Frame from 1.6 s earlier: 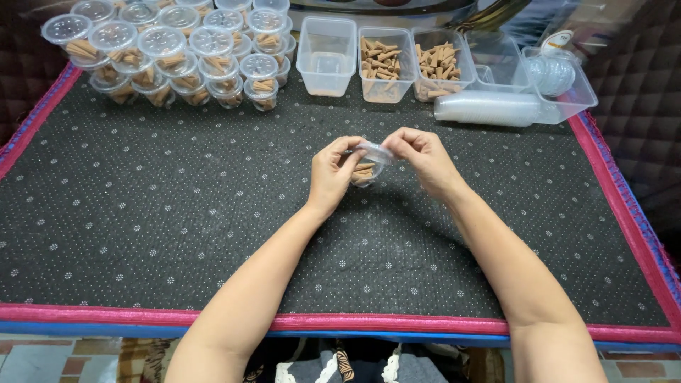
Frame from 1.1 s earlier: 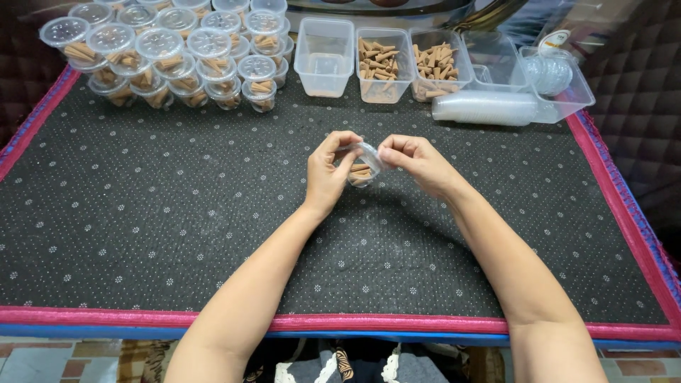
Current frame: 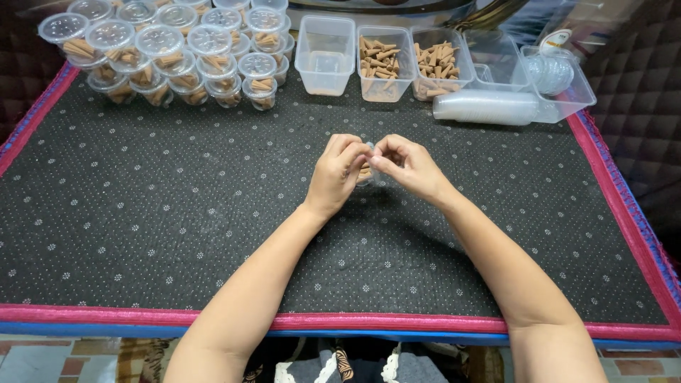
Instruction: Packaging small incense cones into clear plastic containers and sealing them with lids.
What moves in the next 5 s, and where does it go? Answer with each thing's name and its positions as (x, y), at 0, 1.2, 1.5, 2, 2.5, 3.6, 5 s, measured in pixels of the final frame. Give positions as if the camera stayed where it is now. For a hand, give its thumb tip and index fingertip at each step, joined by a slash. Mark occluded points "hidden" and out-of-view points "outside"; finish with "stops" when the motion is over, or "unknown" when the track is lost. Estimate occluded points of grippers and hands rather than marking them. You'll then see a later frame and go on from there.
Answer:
small clear cup of incense cones: (363, 172) (363, 172) (363, 172) (363, 172) (363, 172) (366, 164) (364, 158)
clear round plastic lid: (376, 161) (381, 161) (385, 142) (407, 149) stops
left hand: (365, 156)/(370, 156) (369, 158)/(371, 154) (368, 159)/(370, 157) (354, 147)/(343, 132) (336, 170)/(342, 140) (369, 176)/(361, 130) (361, 155)/(356, 141)
right hand: (371, 159)/(374, 162) (377, 153)/(380, 167) (397, 134)/(390, 140) (417, 121)/(418, 120) (382, 147)/(380, 135) (383, 146)/(383, 138) (377, 146)/(376, 132)

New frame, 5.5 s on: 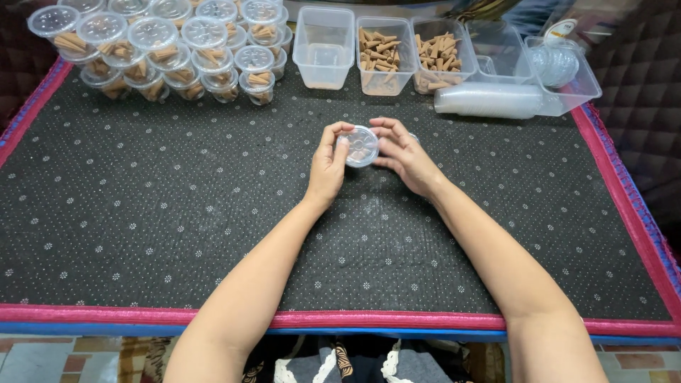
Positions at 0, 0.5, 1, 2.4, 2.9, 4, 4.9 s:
small clear cup of incense cones: (359, 150) (359, 150) (360, 150) (364, 146) (362, 158) (373, 163) (365, 167)
clear round plastic lid: (359, 146) (359, 146) (360, 146) (364, 142) (362, 157) (372, 163) (365, 170)
left hand: (346, 139)/(352, 127) (340, 141)/(352, 123) (342, 143)/(348, 129) (352, 141)/(340, 125) (352, 140)/(349, 124) (370, 153)/(362, 138) (357, 145)/(368, 146)
right hand: (376, 138)/(370, 121) (376, 143)/(369, 120) (377, 142)/(367, 123) (379, 137)/(375, 122) (373, 144)/(373, 136) (376, 143)/(377, 142) (370, 149)/(372, 150)

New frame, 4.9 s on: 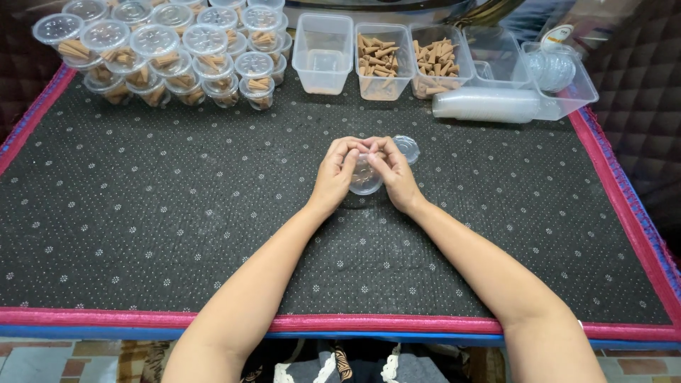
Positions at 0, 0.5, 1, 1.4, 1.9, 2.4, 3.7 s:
small clear cup of incense cones: (364, 171) (365, 172) (368, 171) (368, 172) (368, 171) (371, 170) (292, 101)
clear round plastic lid: (364, 174) (365, 175) (368, 174) (368, 175) (368, 174) (371, 172) (290, 95)
left hand: (356, 149)/(366, 150) (358, 151)/(368, 151) (359, 152)/(369, 150) (361, 154)/(367, 152) (360, 153)/(369, 152) (361, 155)/(370, 150) (278, 103)/(268, 101)
right hand: (368, 154)/(371, 154) (370, 155)/(374, 155) (372, 152)/(374, 154) (371, 152)/(375, 154) (372, 152)/(376, 153) (375, 151)/(377, 152) (304, 107)/(308, 94)

